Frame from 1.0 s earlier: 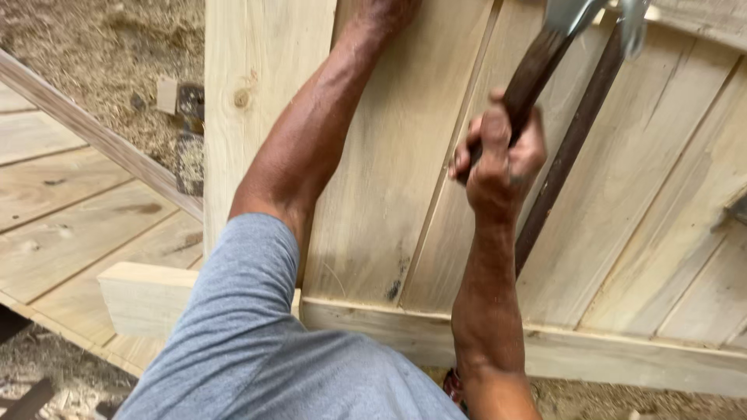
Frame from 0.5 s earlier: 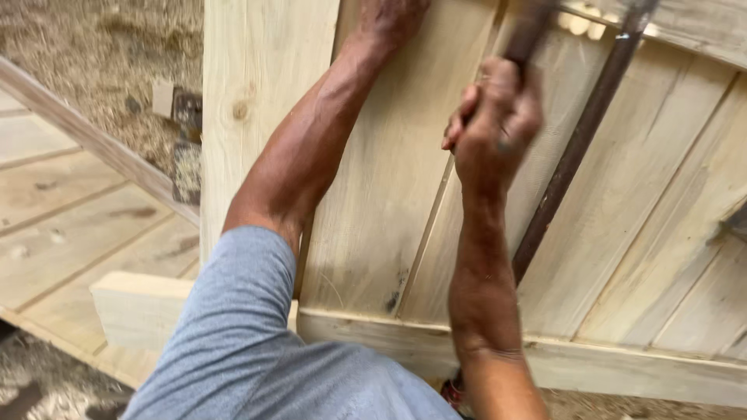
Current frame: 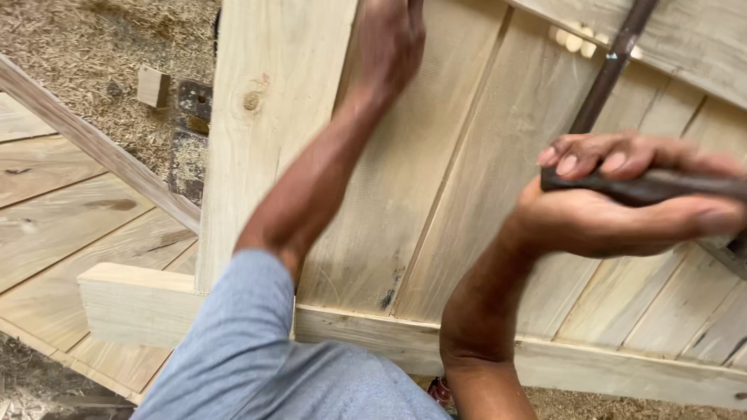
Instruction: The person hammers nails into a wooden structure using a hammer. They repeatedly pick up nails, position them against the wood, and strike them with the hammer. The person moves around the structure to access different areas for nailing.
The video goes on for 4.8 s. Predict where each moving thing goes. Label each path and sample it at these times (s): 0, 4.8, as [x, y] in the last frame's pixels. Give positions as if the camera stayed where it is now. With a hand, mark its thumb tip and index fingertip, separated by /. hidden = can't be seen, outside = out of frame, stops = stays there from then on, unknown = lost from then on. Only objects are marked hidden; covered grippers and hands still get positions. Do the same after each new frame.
claw hammer: [689, 187] [419, 147]
pipe clamp with red jaw: [601, 93] [467, 386]
left hand: outside [495, 322]/[501, 321]
right hand: [575, 119]/[530, 112] [444, 388]/[432, 380]

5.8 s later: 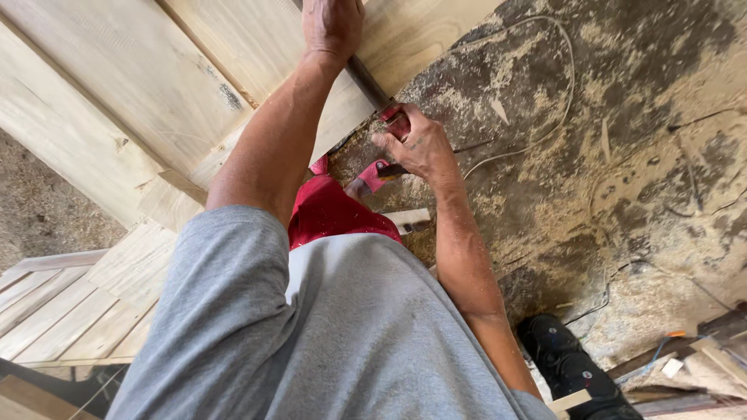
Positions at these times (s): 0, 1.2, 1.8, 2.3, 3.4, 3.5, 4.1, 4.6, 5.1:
pipe clamp with red jaw: [362, 79] outside outside outside outside outside outside outside outside
yellow and black screwdriver: [399, 168] outside outside outside outside outside outside outside outside
left hand: outside/[345, 2] outside outside outside outside outside outside outside outside
right hand: [376, 135]/[393, 118] outside outside outside outside outside outside outside outside

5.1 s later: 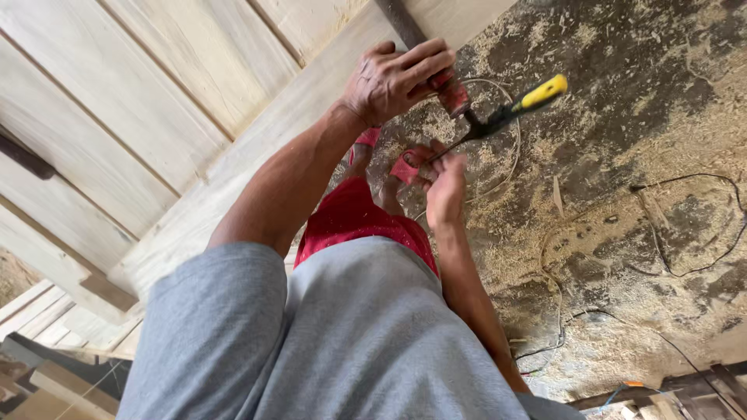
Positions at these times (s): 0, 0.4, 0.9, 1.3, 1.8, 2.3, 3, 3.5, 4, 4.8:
claw hammer: [19, 152] [19, 152] [19, 152] [19, 152] [19, 152] [19, 152] [19, 152] [19, 152] [40, 144] [84, 127]
pipe clamp with red jaw: [411, 35] [411, 29] [411, 31] [403, 21] outside outside outside [301, 31] stops
yellow and black screwdriver: [514, 110] [498, 106] [461, 160] [463, 149] [509, 113] [458, 142] [457, 125] [485, 130] stops
left hand: [442, 94]/[452, 57] [448, 92]/[456, 62] [446, 87]/[458, 57] [441, 88]/[449, 53] [440, 87]/[456, 52] [437, 70]/[457, 47] [436, 63]/[462, 46] [358, 57]/[361, 37] [105, 198]/[122, 186] [103, 142]/[129, 150]
right hand: [465, 162]/[431, 147] [470, 152]/[515, 121] [425, 170]/[422, 176] [444, 125]/[472, 115] [531, 60]/[533, 61] [483, 138]/[444, 144] [426, 94]/[475, 80] [449, 24]/[468, 7] outside [136, 107]/[159, 113]

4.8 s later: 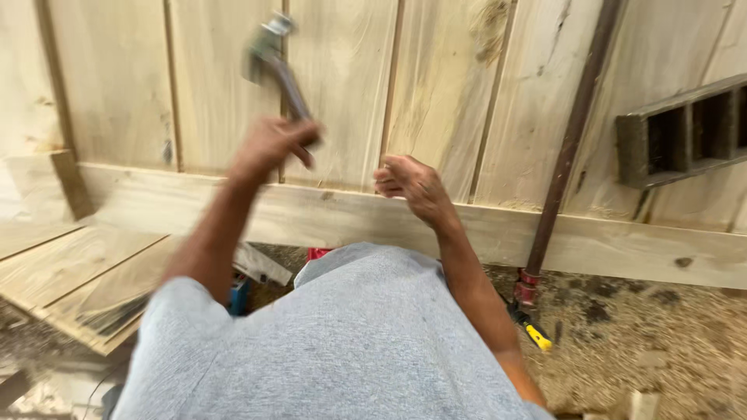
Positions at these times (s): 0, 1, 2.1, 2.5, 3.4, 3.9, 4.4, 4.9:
claw hammer: [286, 84] [480, 266] [452, 250] [452, 252] [441, 263] [414, 261] [418, 293] [427, 289]
small bunch of nails: [385, 173] [450, 240] [443, 217] [444, 215] hidden hidden hidden hidden
left hand: [314, 129]/[311, 140] [450, 236]/[457, 221] [441, 221]/[448, 205] [434, 218]/[444, 205] [427, 192]/[427, 193] [424, 198]/[423, 198] [426, 192]/[423, 194] [406, 161]/[409, 164]
right hand: [398, 163]/[384, 160] [456, 251]/[466, 235] [443, 237]/[459, 230] [448, 238]/[457, 230] [442, 274]/[442, 279] [432, 283]/[438, 275] [437, 299]/[435, 288] [435, 287]/[435, 284]

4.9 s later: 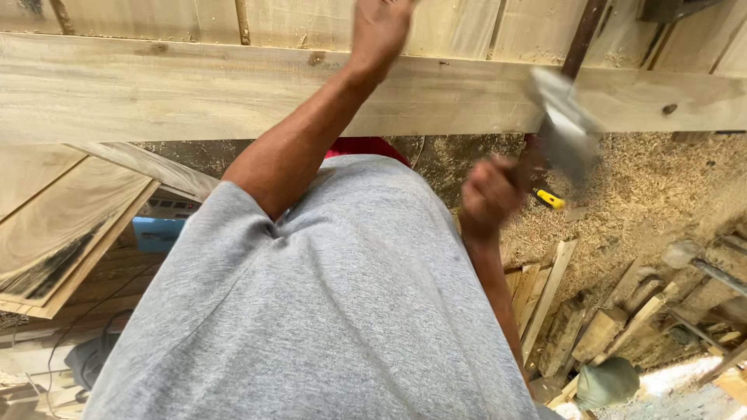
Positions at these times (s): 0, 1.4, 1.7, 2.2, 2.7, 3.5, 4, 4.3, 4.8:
claw hammer: [539, 149] [482, 115] [495, 139] [527, 152] [598, 151] [593, 156] [562, 115] [650, 236] [567, 104]
small bunch of nails: hidden [421, 20] [475, 36] hidden hidden hidden hidden hidden hidden
left hand: [433, 3]/[436, 8] [427, 34]/[429, 21] [476, 41]/[472, 39] [560, 61]/[559, 64] [550, 64]/[548, 65] [544, 60]/[537, 66] [513, 17]/[513, 17] [483, 61]/[495, 41] [467, 89]/[490, 84]
right hand: [493, 162]/[484, 161] [474, 139]/[473, 141] [485, 161]/[467, 175] [516, 171]/[494, 178] [561, 164]/[549, 163] [561, 156]/[552, 152] [551, 134]/[543, 140] [594, 205]/[579, 183] [550, 130]/[534, 139]

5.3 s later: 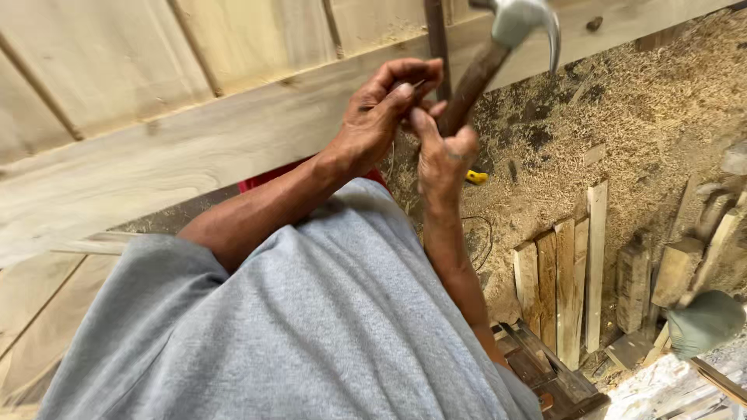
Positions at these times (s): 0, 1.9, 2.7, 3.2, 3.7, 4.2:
claw hammer: [481, 70] [546, 43] [548, 30] [538, 42] [583, 29] [504, 43]
small bunch of nails: [418, 85] hidden hidden hidden [398, 80] hidden
right hand: [422, 112]/[430, 115] [553, 73]/[546, 83] [559, 59]/[553, 68] [556, 66]/[551, 69] [563, 67]/[536, 84] [550, 27]/[546, 41]

